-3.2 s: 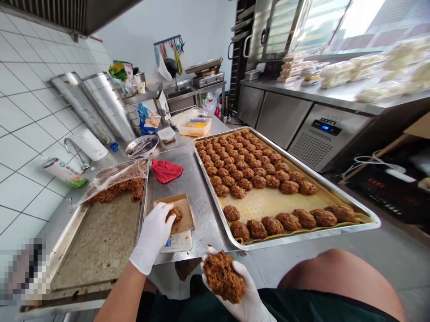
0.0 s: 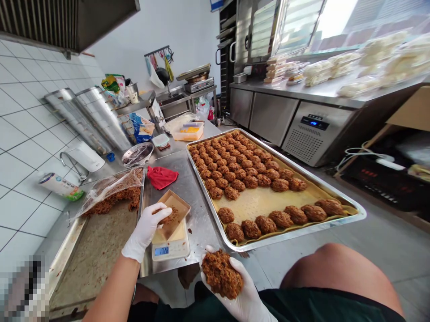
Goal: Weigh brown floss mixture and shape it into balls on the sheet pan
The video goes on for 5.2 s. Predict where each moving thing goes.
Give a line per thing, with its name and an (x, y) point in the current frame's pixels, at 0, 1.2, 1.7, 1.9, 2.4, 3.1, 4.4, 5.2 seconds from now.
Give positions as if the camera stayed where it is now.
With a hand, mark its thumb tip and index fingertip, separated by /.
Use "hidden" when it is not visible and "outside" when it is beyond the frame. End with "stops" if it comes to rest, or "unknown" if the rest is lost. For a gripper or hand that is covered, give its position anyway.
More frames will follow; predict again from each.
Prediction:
brown floss ball: (161, 216) (161, 220) (177, 240) (178, 246) (180, 244) (175, 256) (182, 257) (183, 250)
left hand: (168, 210)/(168, 214) (168, 223)/(175, 218) (180, 224)/(186, 229) (185, 234)/(185, 231) (191, 242)/(187, 237) (172, 231)/(183, 244) (181, 237)/(191, 247) (181, 235)/(191, 238)

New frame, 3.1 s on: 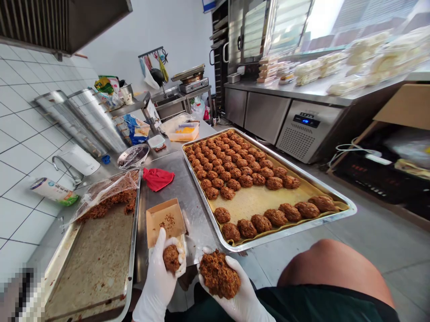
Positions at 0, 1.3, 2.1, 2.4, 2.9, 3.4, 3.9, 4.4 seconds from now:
large lump of brown floss mixture: (220, 275) (220, 274) (220, 273) (220, 273) (221, 273) (223, 275) (223, 280) (234, 282)
brown floss ball: (171, 259) (178, 260) (178, 252) (179, 259) (175, 258) (181, 250) (240, 209) (238, 213)
left hand: (167, 233)/(179, 247) (176, 239)/(187, 249) (177, 237)/(186, 240) (186, 247)/(186, 245) (177, 231)/(186, 238) (198, 240)/(195, 235) (242, 216)/(252, 205) (215, 234)/(219, 225)
right hand: (225, 256)/(208, 251) (224, 255)/(208, 249) (225, 255)/(208, 250) (225, 254)/(210, 250) (226, 256)/(211, 250) (227, 256)/(212, 251) (229, 262)/(211, 256) (248, 260)/(217, 245)

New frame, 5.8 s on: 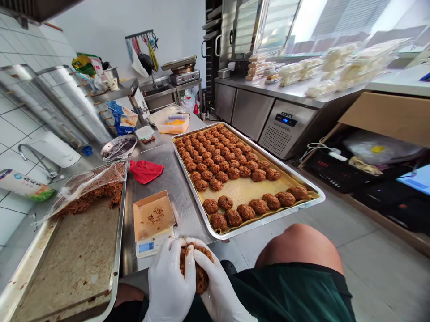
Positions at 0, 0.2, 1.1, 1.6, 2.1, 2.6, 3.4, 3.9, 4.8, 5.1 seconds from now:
brown floss ball: hidden (179, 260) (164, 241) (158, 220) (158, 220) (158, 220) (162, 218) (160, 220) (154, 211) (153, 211)
square brown paper tray: (154, 216) (154, 216) (154, 216) (154, 216) (154, 216) (154, 216) (154, 216) (154, 216) (153, 205) (151, 206)
left hand: (185, 252)/(188, 245) (185, 249)/(186, 253) (167, 224)/(167, 233) (136, 211)/(138, 206) (135, 220)/(137, 217) (151, 221)/(156, 216) (157, 218)/(161, 218) (154, 223)/(159, 221) (146, 213)/(149, 206) (186, 255)/(195, 252)
right hand: (194, 252)/(189, 242) (194, 252)/(188, 243) (203, 248)/(196, 240) (205, 248)/(195, 242) (200, 250)/(188, 247) stops

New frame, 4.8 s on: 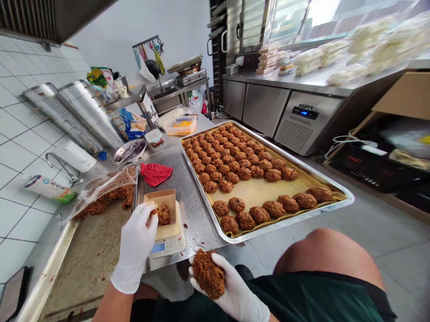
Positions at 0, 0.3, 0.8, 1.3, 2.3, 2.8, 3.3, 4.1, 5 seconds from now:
brown floss ball: (162, 214) (161, 214) (161, 214) (161, 214) (150, 219) (156, 243) (160, 252) (181, 296) (174, 285)
left hand: (154, 215)/(157, 209) (194, 259)/(204, 256) (163, 238)/(169, 232) (152, 212)/(157, 209) (155, 201)/(155, 209) (157, 220)/(160, 231) (160, 239)/(167, 240) (194, 270)/(194, 289) (178, 255)/(179, 272)

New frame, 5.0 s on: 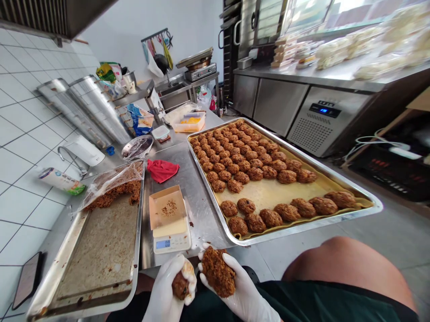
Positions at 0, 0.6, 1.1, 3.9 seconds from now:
brown floss ball: (181, 284) (171, 280) (172, 289) hidden
left hand: (185, 255)/(186, 272) (176, 258)/(178, 262) (176, 249)/(178, 276) unknown

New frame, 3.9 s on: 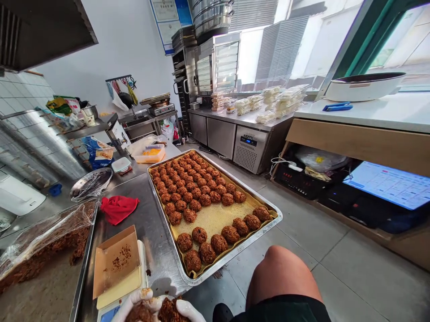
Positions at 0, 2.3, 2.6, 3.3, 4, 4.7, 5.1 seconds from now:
large lump of brown floss mixture: hidden (159, 316) outside outside outside outside outside
brown floss ball: hidden hidden hidden hidden outside (107, 260) (107, 260)

